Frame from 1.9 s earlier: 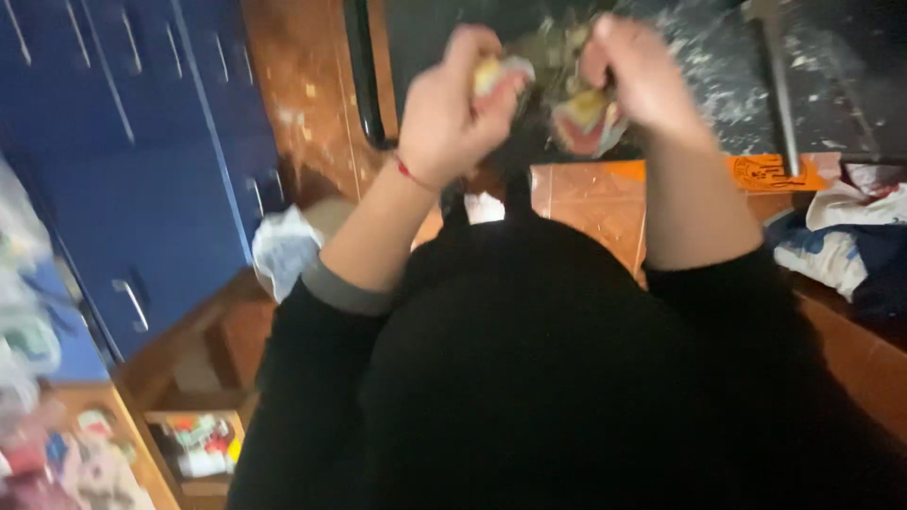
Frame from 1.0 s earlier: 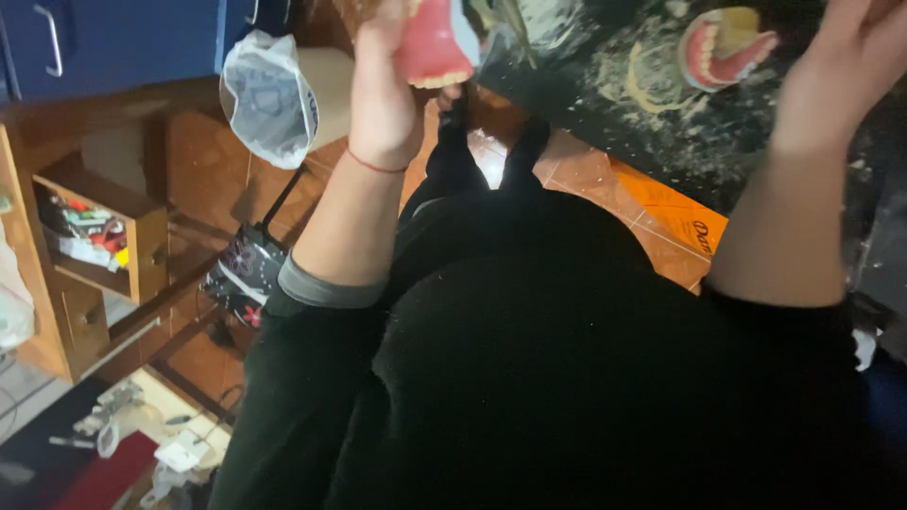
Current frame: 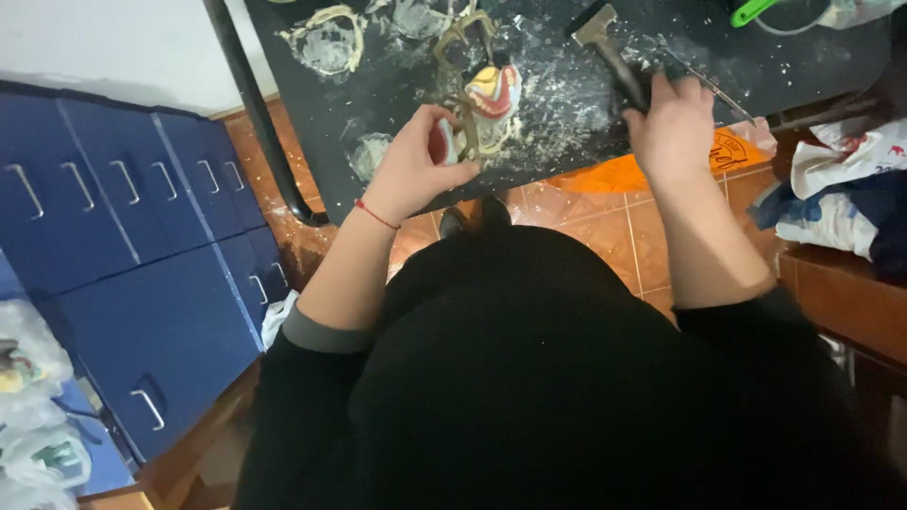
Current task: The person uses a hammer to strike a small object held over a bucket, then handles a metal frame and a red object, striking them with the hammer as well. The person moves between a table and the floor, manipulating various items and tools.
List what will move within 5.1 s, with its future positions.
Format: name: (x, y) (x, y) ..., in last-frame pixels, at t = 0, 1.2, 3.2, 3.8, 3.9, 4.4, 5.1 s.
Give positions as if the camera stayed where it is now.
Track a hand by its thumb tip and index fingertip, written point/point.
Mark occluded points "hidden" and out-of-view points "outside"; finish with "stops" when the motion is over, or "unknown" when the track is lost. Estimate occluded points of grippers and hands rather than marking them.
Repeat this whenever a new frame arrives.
metal hammer: (618, 64) (686, 89) (692, 125) (545, 100) (445, 129) (253, 310) (241, 329)
upper denture model with pink palate: (445, 139) (137, 437) stops
brass articulator frame: (475, 135) (507, 116) (475, 86) (454, 167) (372, 224) (302, 364) (228, 360)
left hand: (476, 171)/(452, 121) (476, 117)/(482, 91) (440, 41)/(419, 32) (433, 184)/(415, 162) (360, 239)/(344, 209) (256, 392)/(255, 356) (229, 374)/(205, 348)
right hand: (625, 112)/(658, 71) (696, 136)/(673, 159) (683, 163)/(666, 181) (530, 155)/(541, 171) (447, 193)/(452, 190) (274, 345)/(274, 334) (249, 342)/(258, 335)

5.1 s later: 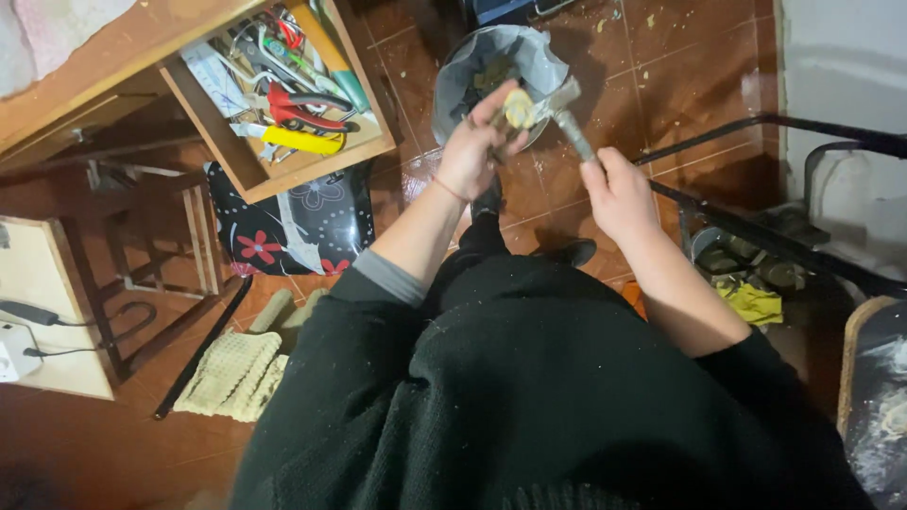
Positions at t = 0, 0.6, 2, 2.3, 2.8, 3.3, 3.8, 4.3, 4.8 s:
metal hammer: (575, 135) (576, 101) hidden hidden outside outside (779, 341) (661, 262) (705, 275)
lower denture model, pink and yellow: outside outside outside outside outside (794, 381) (609, 364) (539, 244) (545, 230)
brass articulator frame: (506, 123) (503, 103) outside outside hidden hidden hidden hidden outside
brass articulator frame: hidden hidden outside outside outside (901, 351) (643, 334) (574, 272) (588, 253)
left hand: (501, 143)/(514, 84) (501, 119)/(514, 69) outside outside outside (772, 451)/(824, 465) (597, 451)/(552, 481) (554, 322)/(536, 243) (541, 283)/(556, 243)
right hand: (582, 166)/(586, 167) (578, 132)/(574, 147) outside outside outside outside (703, 319)/(758, 339) (601, 279)/(629, 278) (682, 302)/(683, 288)

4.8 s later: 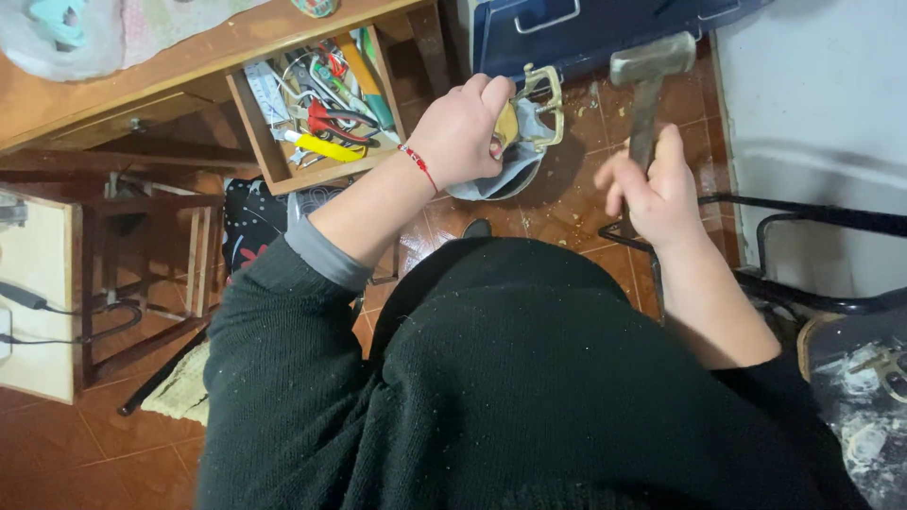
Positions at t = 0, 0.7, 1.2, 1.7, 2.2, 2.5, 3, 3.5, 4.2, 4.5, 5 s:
metal hammer: (645, 120) (616, 144) (604, 106) (663, 133) (695, 185) (646, 180) (606, 152) (581, 145) (554, 138) (550, 139) (570, 121)
lower denture model, pink and yellow: (502, 127) (517, 143) (515, 145) (390, 83) (270, 24) (235, 9) (235, 9) (235, 9) hidden hidden hidden
brass articulator frame: (539, 108) (559, 131) (559, 142) (613, 161) (634, 201) (597, 191) (546, 143) (539, 131) (532, 130) (531, 130) (523, 129)
left hand: (494, 149)/(508, 91) (502, 172)/(518, 118) (509, 159)/(529, 111) (441, 115)/(414, 65) (312, 52)/outside (538, 238)/(532, 148) (566, 160)/(549, 120) (549, 141)/(537, 115) (530, 139)/(527, 116) (529, 144)/(525, 118) (524, 146)/(520, 119)
right hand: (625, 152)/(625, 145) (646, 166)/(651, 178) (567, 145)/(583, 129) (623, 160)/(638, 159) (651, 198)/(670, 197) (633, 185)/(626, 183) (596, 176)/(601, 173) (577, 160)/(570, 168) (561, 152)/(557, 165) (558, 154)/(553, 168) (566, 139)/(557, 152)

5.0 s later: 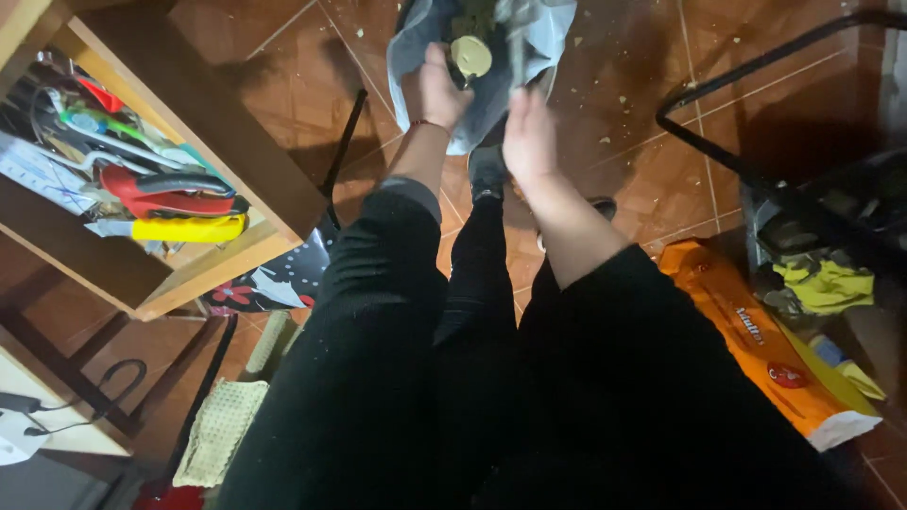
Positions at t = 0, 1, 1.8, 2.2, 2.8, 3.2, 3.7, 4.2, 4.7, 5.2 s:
metal hammer: (517, 57) (513, 72) (493, 97) (511, 110) outside outside outside stops
brass articulator frame: (462, 68) (456, 76) (463, 75) (462, 82) (521, 299) (812, 490) outside outside outside outside
left hand: (472, 94)/(453, 55) (465, 99)/(453, 58) (464, 106)/(450, 63) (463, 114)/(445, 60) (518, 290)/(539, 282) outside/(803, 432) outside outside outside outside
right hand: (518, 89)/(515, 104) (514, 99)/(515, 115) (507, 124)/(510, 136) (513, 143)/(518, 156) outside outside outside outside outside outside

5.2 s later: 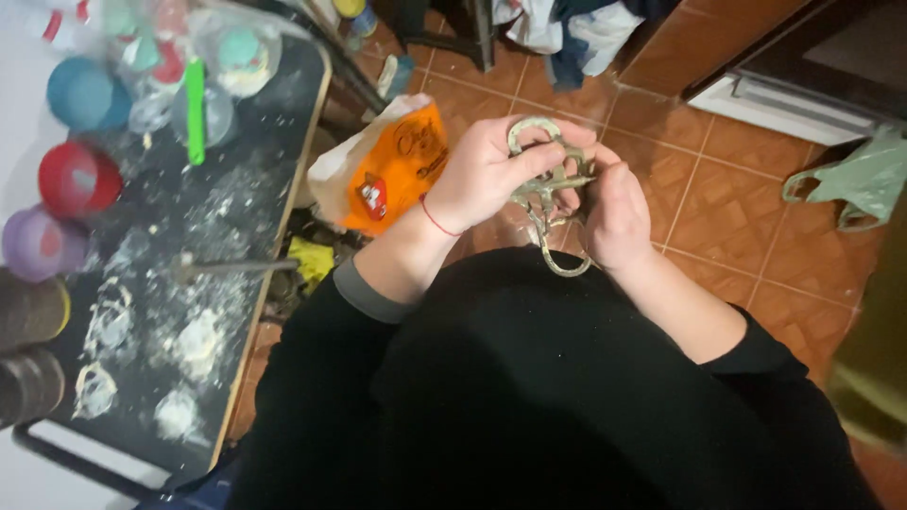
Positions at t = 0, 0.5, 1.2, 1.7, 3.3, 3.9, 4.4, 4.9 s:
metal hammer: (230, 266) (230, 266) (230, 266) (230, 266) hidden hidden hidden outside
brass articulator frame: (541, 156) (572, 141) outside outside hidden hidden hidden hidden
brass articulator frame: (560, 234) (560, 219) outside outside hidden hidden hidden hidden
left hand: (557, 150)/(586, 137) (556, 188)/(583, 165) (416, 235)/(412, 207) (428, 212)/(415, 186) (478, 423)/(488, 427) (511, 429)/(509, 430) (480, 448)/(482, 444) outside
right hand: (626, 160)/(564, 163) (605, 121)/(570, 135) outside outside (512, 146)/(526, 140) (264, 121)/(265, 91) (260, 295)/(235, 284) outside

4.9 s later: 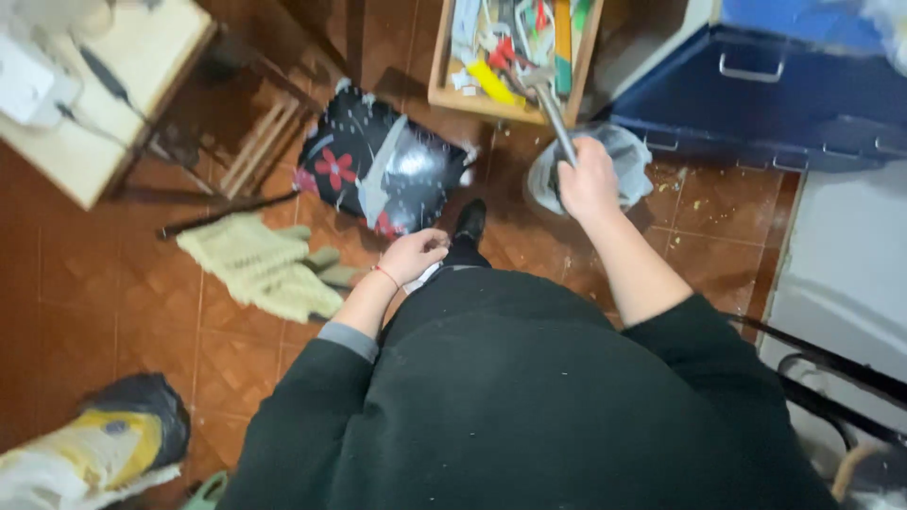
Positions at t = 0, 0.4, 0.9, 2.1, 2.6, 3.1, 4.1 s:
metal hammer: (556, 120) (511, 43) hidden hidden hidden hidden hidden
bucket lined with a white bag: (592, 170) (592, 170) (592, 170) (592, 170) (592, 170) (592, 170) (616, 227)
wooden tool drawer: (513, 57) (513, 57) (513, 79) (523, 50) stops
left hand: (447, 252)/(446, 238) (443, 201)/(444, 187) (472, 127)/(479, 113) (591, 128)/(602, 120) (483, 169)/(484, 168) (486, 196)/(479, 178) (575, 232)/(580, 221)
right hand: (568, 165)/(575, 147) (513, 85)/(526, 62) (621, 221)/(628, 213) (607, 374)/(609, 377) (612, 371)/(610, 372) (628, 352)/(621, 358) (600, 277)/(612, 287)

